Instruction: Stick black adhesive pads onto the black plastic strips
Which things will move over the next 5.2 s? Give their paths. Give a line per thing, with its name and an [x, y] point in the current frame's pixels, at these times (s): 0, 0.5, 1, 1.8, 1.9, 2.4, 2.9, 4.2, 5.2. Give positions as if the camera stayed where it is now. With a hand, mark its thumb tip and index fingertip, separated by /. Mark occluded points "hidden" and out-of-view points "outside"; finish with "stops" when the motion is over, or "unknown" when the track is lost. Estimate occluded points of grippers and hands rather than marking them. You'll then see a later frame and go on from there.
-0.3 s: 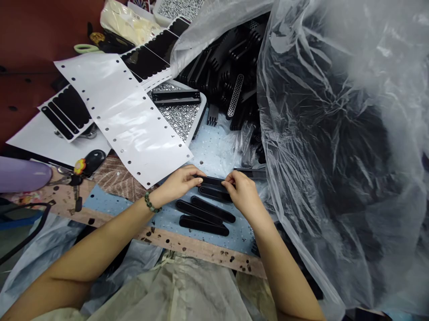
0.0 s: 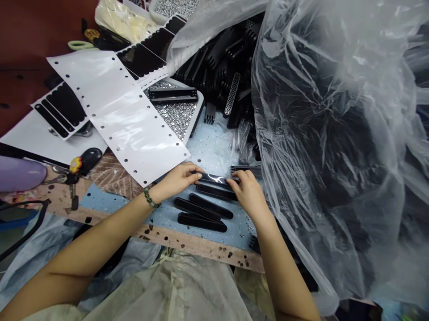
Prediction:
bunch of padded black strips: [203, 211] [203, 211] [202, 213] [188, 246] [188, 247] [189, 246] [190, 244] [211, 227] [209, 213]
left hand: [205, 175]/[207, 177] [185, 194]/[192, 187] [192, 202]/[198, 197] [199, 238]/[199, 205] [200, 239]/[200, 206] [201, 252]/[202, 214] [203, 253]/[203, 216] [198, 255]/[204, 221] [203, 222]/[213, 187]
right hand: [229, 179]/[232, 177] [226, 204]/[223, 201] [217, 211]/[214, 203] [210, 235]/[203, 228] [210, 238]/[202, 232] [208, 242]/[212, 246] [213, 231]/[220, 233] [212, 239]/[229, 206] [229, 203]/[228, 186]

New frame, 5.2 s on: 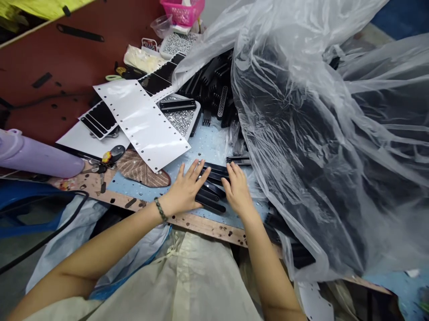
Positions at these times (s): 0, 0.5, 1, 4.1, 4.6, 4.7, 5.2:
black plastic strip with pad: [216, 168] [215, 178] hidden hidden hidden hidden hidden
right hand: [224, 182]/[223, 170] [249, 195]/[242, 189] [227, 212]/[224, 208] [265, 200]/[258, 187] [241, 155]/[239, 143] [245, 137]/[247, 130] [239, 120]/[254, 102]

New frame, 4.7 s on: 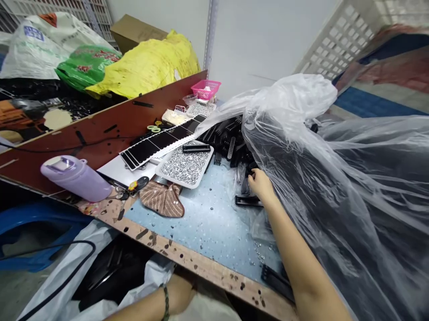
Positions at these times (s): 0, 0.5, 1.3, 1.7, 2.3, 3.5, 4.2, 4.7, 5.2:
textured black plastic strip: [196, 148] [196, 148] [223, 226] [221, 228] [218, 234] stops
textured black plastic strip: [249, 202] [249, 202] [249, 202] [241, 212] [221, 219] hidden hidden [218, 226] [221, 225]
left hand: [206, 291]/[210, 284] [188, 254]/[200, 243] [218, 223]/[224, 217] [213, 232]/[220, 220] [208, 239]/[214, 204] [151, 261]/[160, 249] unknown
right hand: [252, 176]/[253, 170] [246, 162]/[257, 149] [244, 176]/[246, 166] [236, 208]/[228, 190] [225, 227]/[220, 218] unknown

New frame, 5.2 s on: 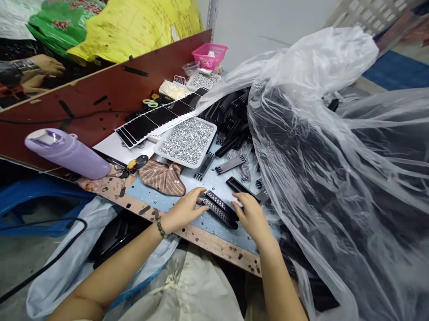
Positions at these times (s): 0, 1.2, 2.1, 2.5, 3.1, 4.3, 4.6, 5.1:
textured black plastic strip: [243, 190] [243, 190] [233, 192] [228, 200] [222, 205] stops
textured black plastic strip: [231, 164] [231, 164] [231, 164] [227, 165] [223, 190] [220, 202] stops
textured black plastic strip: [204, 166] [204, 166] [204, 166] [204, 166] [204, 166] [228, 175] [228, 192] [224, 192]
left hand: [208, 206]/[208, 192] [209, 202]/[206, 202] [218, 188]/[226, 178] [220, 195]/[222, 198] [203, 181]/[206, 178] [223, 179]/[227, 175] [223, 189]/[225, 192] [206, 162]/[208, 157]
right hand: [236, 201]/[233, 194] [232, 198]/[228, 191] [234, 185]/[232, 195] [233, 167]/[228, 161] [228, 192]/[225, 191] [262, 194]/[252, 182] [248, 197]/[237, 187] [251, 186]/[241, 180]

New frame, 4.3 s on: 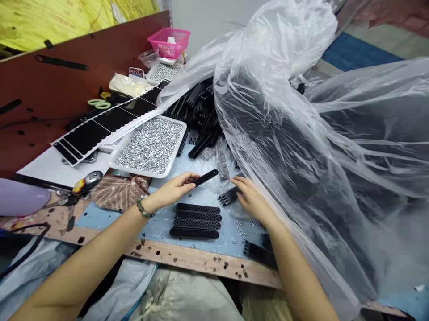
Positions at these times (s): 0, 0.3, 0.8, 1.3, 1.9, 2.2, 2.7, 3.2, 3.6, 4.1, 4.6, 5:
textured black plastic strip: [200, 180] [202, 199] [199, 202] stops
left hand: [196, 185]/[201, 178] [198, 196]/[201, 198] [171, 169]/[176, 162] [151, 153]/[153, 152] [176, 180]/[179, 182] [197, 211]/[206, 205] [191, 204]/[193, 204] [189, 196]/[188, 199] [179, 201]/[181, 200] [170, 211]/[183, 202] [178, 207]/[183, 203] [187, 208]/[192, 209]
right hand: [240, 193]/[229, 181] [226, 199]/[213, 190] [229, 186]/[218, 180] [158, 150]/[157, 153] [191, 193]/[191, 194] [201, 216]/[201, 210] [206, 208]/[206, 210] [218, 203]/[214, 203] [219, 203]/[215, 204] [223, 211]/[216, 206] [218, 205]/[218, 210] [222, 211]/[216, 208]

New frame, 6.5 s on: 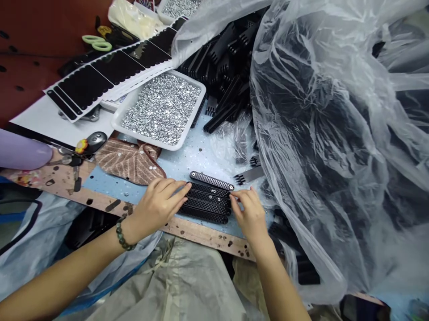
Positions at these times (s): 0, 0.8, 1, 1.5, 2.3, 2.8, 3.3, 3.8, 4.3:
left hand: [182, 198]/[192, 188] [181, 194]/[192, 188] [179, 196]/[191, 187] [183, 191]/[192, 179] [184, 189]/[192, 182] [179, 187]/[190, 178] [205, 190]/[210, 188] [198, 196]/[202, 195] [185, 204]/[195, 198]
right hand: [234, 197]/[231, 196] [232, 202]/[227, 195] [232, 201]/[228, 196] [210, 196]/[205, 191] [191, 193]/[190, 190] [207, 191]/[200, 182] [222, 195]/[217, 192] [235, 208]/[231, 206] [234, 209]/[230, 206]

